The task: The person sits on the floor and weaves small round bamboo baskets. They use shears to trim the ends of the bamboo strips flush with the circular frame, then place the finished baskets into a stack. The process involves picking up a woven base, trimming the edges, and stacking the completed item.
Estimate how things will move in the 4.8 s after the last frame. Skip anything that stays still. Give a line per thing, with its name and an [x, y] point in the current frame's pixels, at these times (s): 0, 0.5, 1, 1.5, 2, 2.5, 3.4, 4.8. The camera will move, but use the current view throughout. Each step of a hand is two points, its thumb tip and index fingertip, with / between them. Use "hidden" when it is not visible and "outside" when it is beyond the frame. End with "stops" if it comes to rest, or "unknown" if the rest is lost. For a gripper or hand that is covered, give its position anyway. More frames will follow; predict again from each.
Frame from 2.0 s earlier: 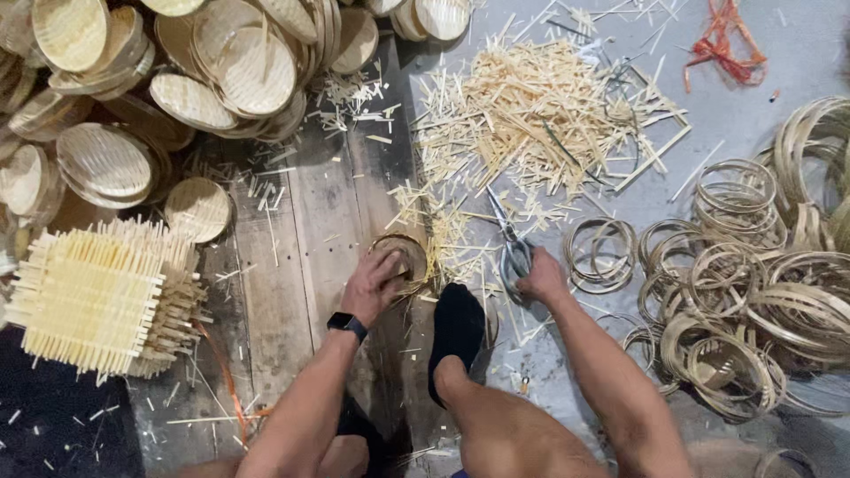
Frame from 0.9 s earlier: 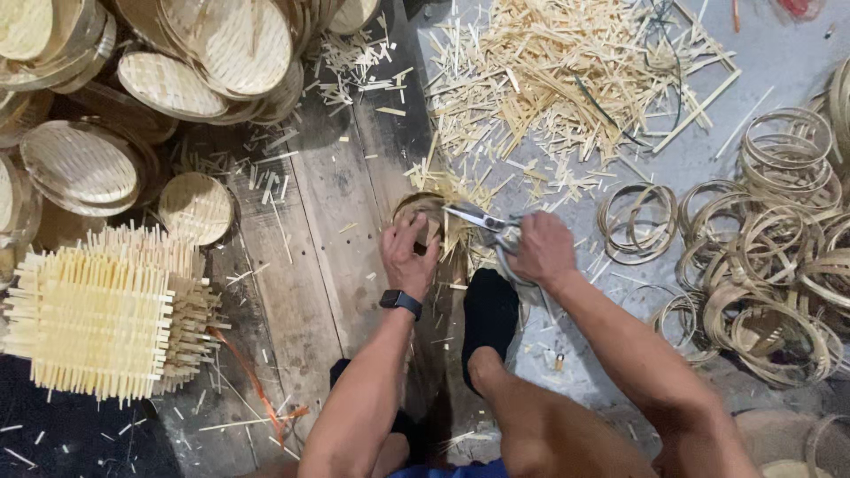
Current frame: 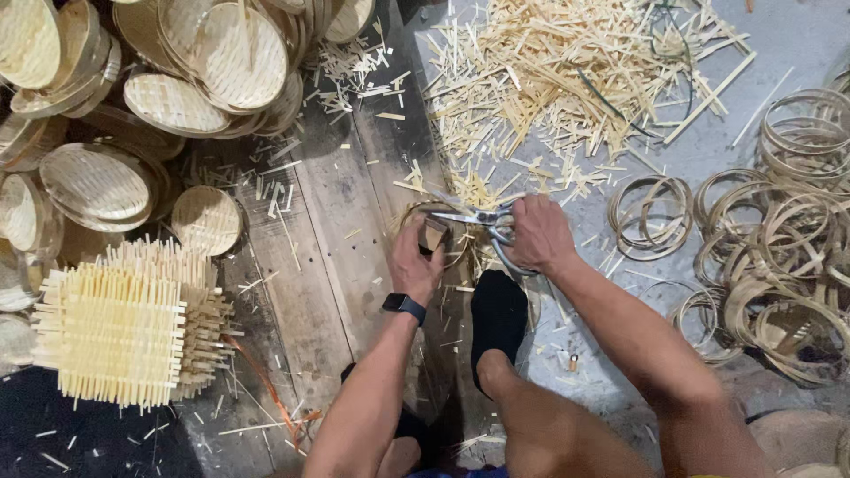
large metal shears: [486, 219] [488, 222] [493, 226] [494, 222] [487, 226] [490, 221] [529, 198] [529, 198]
round wooden mold with block handle: [430, 231] [433, 236] [432, 238] [428, 239] [423, 243] [423, 245] [437, 257] [455, 253]
small round bamboo basket: [433, 234] [434, 238] [432, 240] [427, 239] [422, 244] [423, 247] [436, 256] [420, 250]
left hand: [438, 247]/[421, 217] [422, 248]/[439, 222] [438, 259]/[434, 223] [442, 260]/[431, 231] [425, 262]/[417, 227] [422, 269]/[435, 237] [410, 247]/[407, 246] [393, 232]/[403, 239]
right hand: [499, 235]/[523, 213] [516, 229]/[527, 221] [512, 240]/[530, 229] [525, 231]/[533, 217] [514, 234]/[529, 226] [515, 230]/[528, 222] [457, 235]/[464, 238] [475, 251]/[472, 251]

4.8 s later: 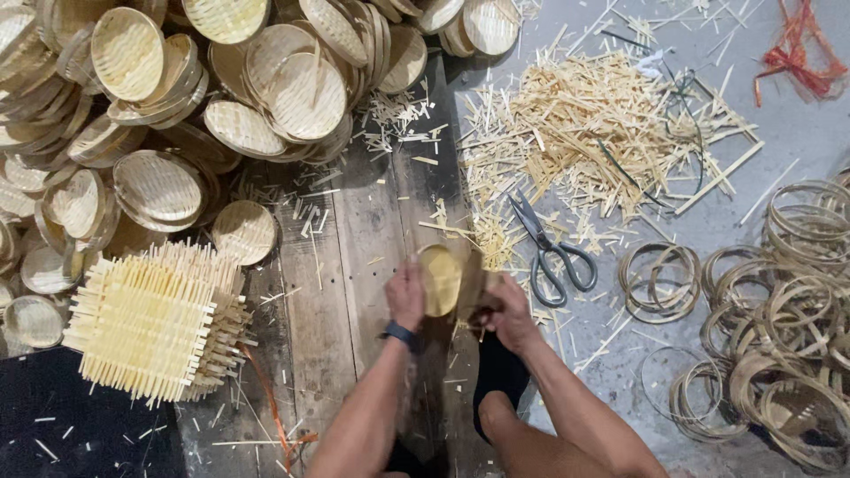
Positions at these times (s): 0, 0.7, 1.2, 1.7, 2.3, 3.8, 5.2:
round wooden mold with block handle: [471, 285] [466, 289] [430, 283] [432, 283] [431, 286] hidden hidden
woven bamboo basket base: [141, 327] [141, 327] [141, 327] [139, 313] [145, 313] [432, 274] [428, 301]
left hand: [414, 260]/[421, 268] [448, 273]/[446, 287] [241, 302]/[155, 268] [201, 344]/[175, 326] [203, 335]/[180, 327] [405, 287]/[398, 281] [487, 297]/[506, 321]
right hand: [491, 285]/[488, 285] [499, 284]/[474, 279] [446, 290]/[444, 295] [448, 292]/[449, 299] [447, 295]/[448, 299] [474, 280]/[477, 273] [513, 371]/[510, 339]

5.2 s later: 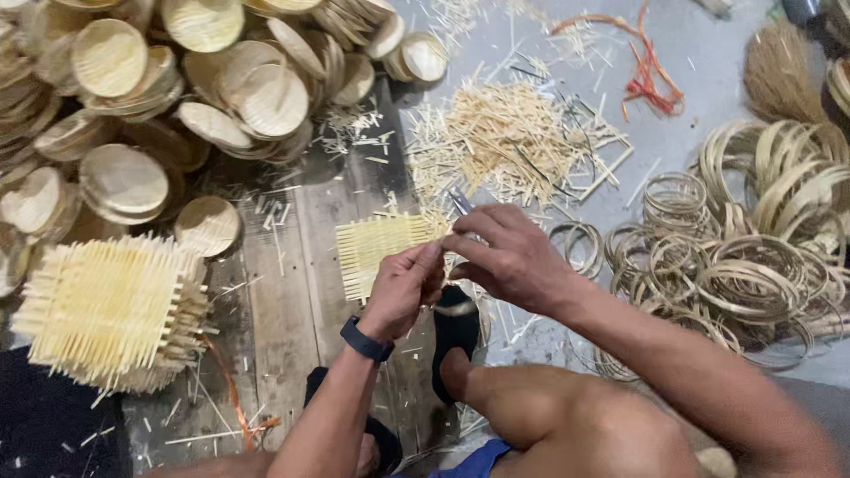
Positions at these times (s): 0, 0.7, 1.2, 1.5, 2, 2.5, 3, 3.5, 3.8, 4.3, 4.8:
thin bamboo ring: [449, 281] [457, 320] [404, 273] [403, 277] [390, 265] [389, 265] [388, 267] [390, 267] [389, 267] [385, 258] [391, 269]
left hand: [431, 244]/[446, 264] [390, 232]/[417, 278] [364, 229]/[373, 246] [372, 235]/[365, 252] [358, 259]/[355, 256] [358, 267]/[352, 264] [356, 267]/[351, 267] [359, 266]/[354, 265] [357, 267]/[352, 262] [383, 237]/[381, 225] [390, 239]/[384, 241]
right hand: [454, 272]/[451, 242] [414, 278]/[419, 267] [437, 216]/[430, 243] [418, 228]/[436, 247] [423, 256]/[425, 253] [418, 255]/[421, 249] [416, 256]/[421, 252] [417, 259]/[422, 253] [420, 260]/[425, 254] [390, 284]/[391, 302] [399, 283]/[402, 296]

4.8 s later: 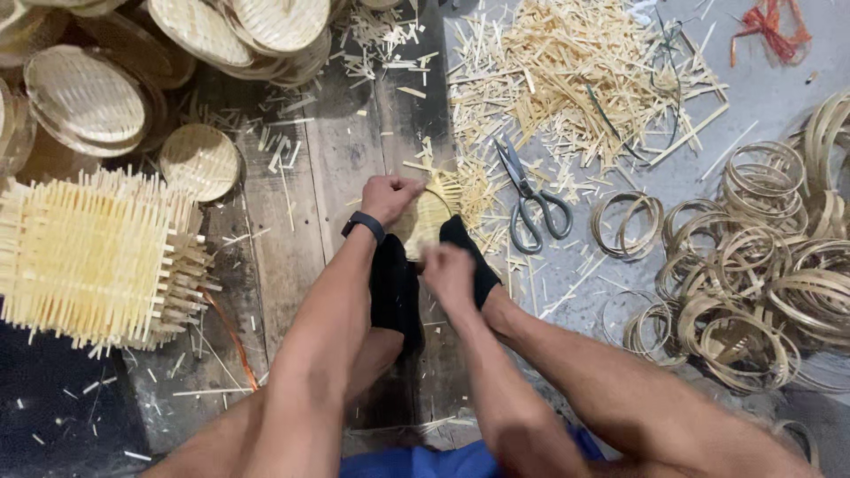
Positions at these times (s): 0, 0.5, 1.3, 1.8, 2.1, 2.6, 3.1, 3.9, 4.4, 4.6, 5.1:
large metal shears: [527, 193] [527, 193] [517, 201] [508, 239] [501, 246] [479, 231] [476, 230] [479, 227] [479, 228] [479, 225] [472, 223]
round wooden mold with block handle: hidden hidden [439, 233] [432, 221] [422, 224] [424, 219] [430, 225] stops
woven bamboo basket base: [428, 215] [423, 224] [450, 234] [441, 221] [429, 223] [428, 218] [432, 225] stops
left hand: [421, 186]/[414, 187] [413, 193]/[409, 199] [427, 259]/[420, 222] [422, 250]/[431, 219] [407, 247]/[417, 214] [426, 242]/[420, 213] [432, 246]/[418, 214] [435, 248]/[417, 214] [428, 251]/[420, 214] [431, 252]/[423, 214] [425, 257]/[430, 218]
right hand: [430, 242]/[431, 256] [440, 204]/[444, 212] [527, 243]/[545, 225] [508, 272]/[523, 259] [498, 266]/[519, 249] [492, 246]/[508, 235] [493, 244]/[508, 231] [505, 239]/[515, 228] [506, 238]/[514, 226] [495, 237]/[512, 225] [490, 239]/[509, 220]

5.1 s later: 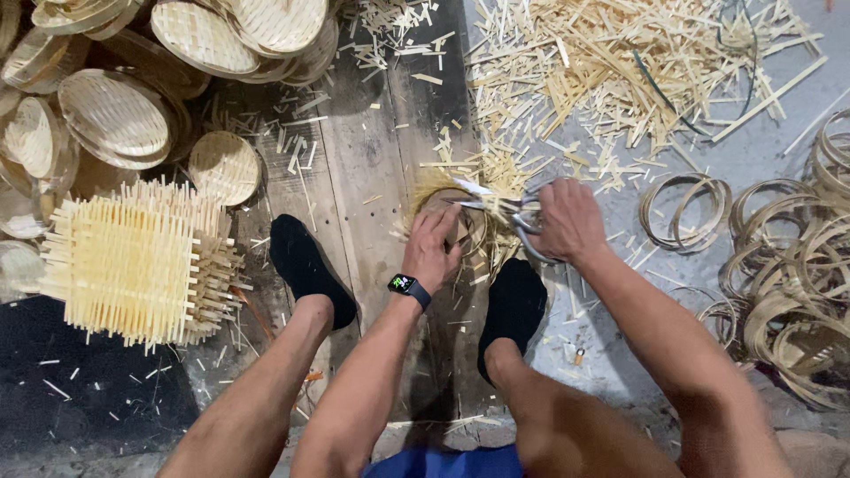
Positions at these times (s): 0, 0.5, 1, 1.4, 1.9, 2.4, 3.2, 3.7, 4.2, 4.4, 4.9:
large metal shears: [507, 207] [508, 213] [509, 212] [520, 215] [517, 216] [514, 220] [587, 192] stops
round wooden mold with block handle: [449, 222] [450, 225] [453, 230] [449, 232] [451, 235] [458, 242] [467, 243] stops
woven bamboo basket base: [449, 222] [449, 225] [451, 231] [448, 233] [450, 236] [456, 243] [453, 238] [468, 246] stops
left hand: [454, 247]/[457, 206] [456, 240]/[466, 211] [448, 252]/[451, 217] [464, 244]/[459, 214] [453, 253]/[468, 227] [455, 259]/[476, 245] [439, 225]/[417, 207] [440, 230]/[433, 223] [425, 238]/[417, 240] [440, 264]/[437, 259] [436, 260]/[438, 256]
right hand: [528, 225]/[551, 203] [519, 229]/[547, 204] [520, 232]/[549, 208] [540, 232]/[556, 211] [528, 234]/[558, 210] [526, 235]/[553, 212] [561, 226]/[585, 202] [484, 224]/[490, 226] [485, 231]/[494, 224] [495, 246]/[495, 245] [490, 240]/[498, 235]

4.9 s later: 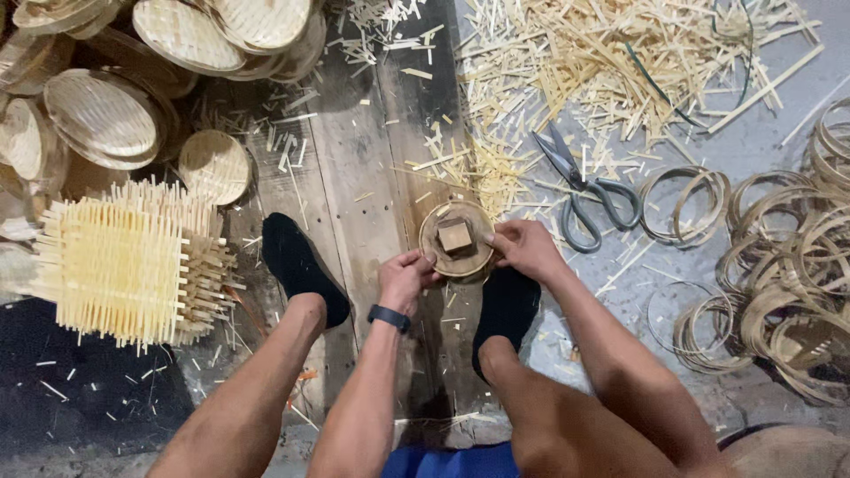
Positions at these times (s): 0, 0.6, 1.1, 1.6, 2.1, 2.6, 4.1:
round wooden mold with block handle: [457, 238] [446, 249] [471, 255] [476, 263] [474, 278] [423, 244] hidden
woven bamboo basket base: [458, 240] [425, 246] [408, 242] [394, 203] hidden hidden hidden
square woven bamboo mat: [112, 268] [112, 268] [112, 268] [112, 268] [112, 268] [112, 268] [435, 229]
left hand: [430, 255]/[432, 251] [405, 233]/[412, 233] [362, 221]/[389, 224] [367, 184]/[364, 177] [398, 153]/[394, 148] [417, 231]/[410, 218] [406, 235]/[396, 225]
right hand: [483, 235]/[493, 229] [459, 249]/[459, 237] [500, 249]/[490, 249] [499, 245]/[490, 245] [496, 244]/[488, 241] [474, 223]/[480, 234] [471, 226]/[474, 220]

